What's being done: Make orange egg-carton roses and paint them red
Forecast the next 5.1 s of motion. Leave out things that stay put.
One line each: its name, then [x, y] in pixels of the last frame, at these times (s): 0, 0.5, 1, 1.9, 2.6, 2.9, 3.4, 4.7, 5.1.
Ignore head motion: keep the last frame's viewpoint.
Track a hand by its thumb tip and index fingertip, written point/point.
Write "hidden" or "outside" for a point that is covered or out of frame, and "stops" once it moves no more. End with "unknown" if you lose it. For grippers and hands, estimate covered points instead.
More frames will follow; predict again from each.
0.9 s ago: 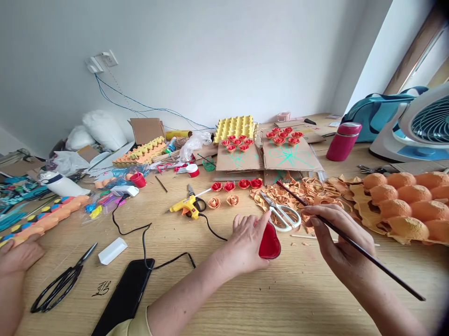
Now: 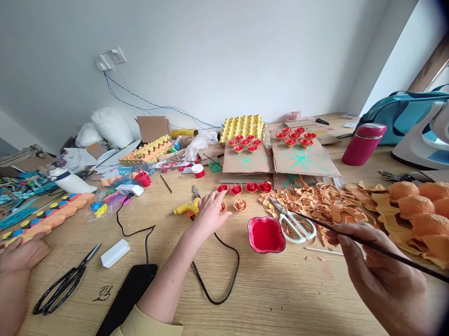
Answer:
long dark paintbrush: [362, 242] [357, 238] [354, 243] [311, 232] [317, 229] [315, 233] [344, 237] [307, 282] [302, 291]
orange egg-carton rose: [223, 207] [222, 206] [231, 222] [235, 238] [237, 238] [237, 237] [238, 240] [253, 259] [253, 258]
left hand: [229, 212]/[229, 192] [220, 212]/[227, 196] [229, 227]/[235, 213] [237, 242]/[237, 224] [238, 243]/[237, 224] [238, 244]/[238, 226] [240, 247]/[241, 228] [260, 267]/[258, 246] [259, 266]/[259, 247]
right hand: [339, 236]/[332, 230] [335, 235]/[322, 225] [310, 243]/[298, 240] [294, 240]/[289, 247] [297, 236]/[290, 242] [301, 244]/[287, 241] [310, 243]/[296, 241] [280, 274]/[268, 270] [278, 277]/[266, 277]

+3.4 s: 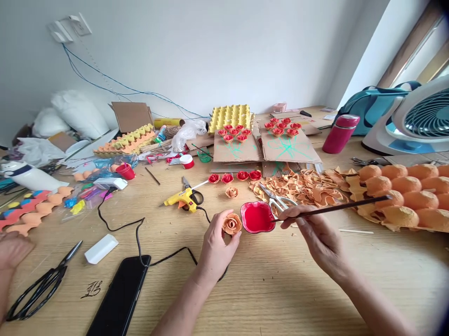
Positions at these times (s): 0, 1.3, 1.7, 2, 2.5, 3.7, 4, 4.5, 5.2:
long dark paintbrush: [326, 210] [296, 250] [293, 257] [300, 252] [294, 257] [302, 259] [305, 255] [309, 248] [304, 213]
orange egg-carton rose: [232, 224] [244, 237] [244, 237] [244, 236] [244, 238] [246, 239] [242, 235] [243, 235] [233, 229]
left hand: [234, 231]/[234, 213] [253, 246]/[251, 227] [252, 245]/[252, 228] [250, 244]/[251, 227] [251, 246]/[251, 227] [252, 247]/[255, 229] [246, 243]/[249, 225] [248, 244]/[250, 226] [243, 240]/[239, 219]
right hand: [298, 219]/[286, 218] [273, 247]/[262, 244] [271, 249]/[260, 251] [278, 249]/[269, 251] [272, 248]/[262, 251] [278, 261]/[265, 256] [286, 256]/[273, 257] [288, 247]/[275, 249] [281, 223]/[276, 225]

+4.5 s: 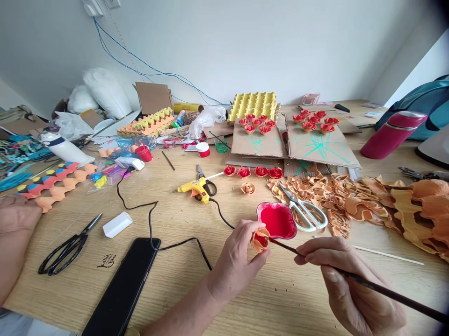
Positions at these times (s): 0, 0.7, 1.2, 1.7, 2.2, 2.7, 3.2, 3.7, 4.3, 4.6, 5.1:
long dark paintbrush: [351, 275] [341, 228] [363, 228] [351, 256] [347, 257] [343, 266] [342, 274] [342, 273] [348, 263] [346, 268] [350, 257]
orange egg-carton rose: [260, 240] [249, 231] [252, 230] [260, 237] [259, 236] [262, 240] [262, 240] [262, 240] stops
left hand: [262, 248]/[267, 229] [256, 241]/[255, 218] [260, 243]/[256, 220] [271, 253]/[265, 226] [267, 251]/[263, 225] [266, 252]/[267, 229] [268, 253]/[268, 231] [270, 254]/[267, 229] [267, 254]/[268, 230] [267, 253]/[268, 229] [267, 252]/[265, 226]
right hand: [319, 266]/[302, 266] [307, 234]/[301, 235] [317, 231]/[308, 232] [318, 251]/[305, 243] [326, 253]/[310, 249] [308, 258]/[297, 255] [303, 263]/[291, 256] [304, 261]/[293, 258] [312, 254]/[303, 247] [310, 256]/[298, 254] [321, 248]/[310, 243]

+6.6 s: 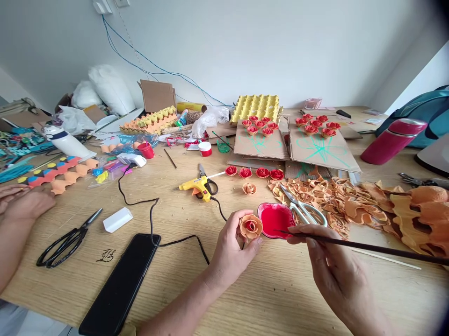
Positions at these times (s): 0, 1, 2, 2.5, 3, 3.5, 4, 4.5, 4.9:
long dark paintbrush: [355, 245] [350, 240] [322, 278] [329, 275] [323, 278] [323, 278] [319, 280] [314, 286] [322, 281]
orange egg-carton rose: [250, 227] [254, 230] [261, 237] [261, 236] [259, 235] [262, 237] [257, 234] stops
left hand: [257, 238]/[253, 216] [260, 242]/[259, 220] [262, 246]/[266, 223] [263, 249]/[266, 225] [262, 246]/[264, 224] [265, 249]/[266, 227] [262, 246]/[261, 222] [260, 245]/[262, 223] [260, 243]/[259, 221]
right hand: [307, 241]/[295, 230] [324, 240]/[314, 232] [304, 277]/[292, 265] [302, 265]/[288, 260] [301, 273]/[288, 264] [303, 274]/[291, 265] [302, 279]/[291, 270] [297, 284]/[285, 275] [304, 280]/[292, 271]

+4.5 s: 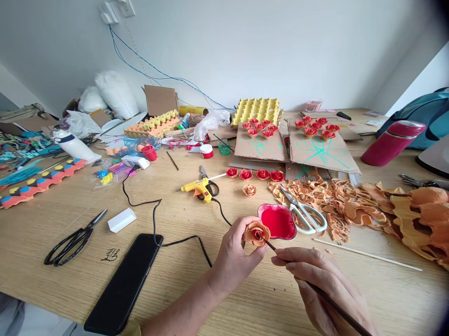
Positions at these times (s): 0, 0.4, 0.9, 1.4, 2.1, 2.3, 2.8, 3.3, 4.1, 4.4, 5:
long dark paintbrush: [311, 284] [320, 279] [313, 285] [353, 262] [337, 239] [347, 235] [335, 271] [318, 275] [312, 279] [308, 281] [312, 276]
orange egg-carton rose: [257, 234] [255, 232] [258, 233] [253, 229] [249, 226] [250, 227] [253, 231] [257, 232] [258, 234] [256, 232] [258, 236]
left hand: [260, 245]/[261, 224] [260, 243]/[258, 221] [259, 244]/[261, 224] [257, 237]/[256, 219] [252, 234]/[252, 216] [253, 235]/[252, 215] [257, 240]/[257, 220] [259, 241]/[261, 221] [257, 242]/[264, 221] [257, 241]/[260, 220] [261, 245]/[262, 226]
right hand: [295, 282]/[283, 273] [302, 278]/[290, 269] [298, 289]/[283, 277] [305, 249]/[293, 242] [303, 240]/[287, 233] [308, 239]/[293, 234] [310, 261]/[295, 257] [299, 272]/[283, 260] [299, 282]/[284, 268] [301, 293]/[287, 277] [295, 275]/[282, 261]

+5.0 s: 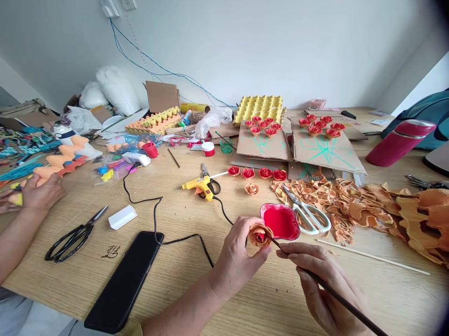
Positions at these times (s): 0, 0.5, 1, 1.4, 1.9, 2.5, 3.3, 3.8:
long dark paintbrush: [317, 278] [325, 279] [324, 285] [324, 278] [314, 281] [303, 281] [324, 279] [324, 280]
left hand: [263, 244]/[265, 226] [262, 243]/[263, 224] [259, 242]/[265, 222] [259, 239]/[259, 217] [261, 243]/[262, 225] [260, 239]/[260, 225] [262, 245]/[265, 222] [262, 245]/[265, 223]
right hand: [299, 276]/[285, 262] [306, 280]/[294, 267] [307, 282]/[296, 272] [310, 278]/[299, 271] [298, 285]/[286, 270] [301, 295]/[290, 280] [311, 279]/[295, 270] [314, 280]/[298, 271]

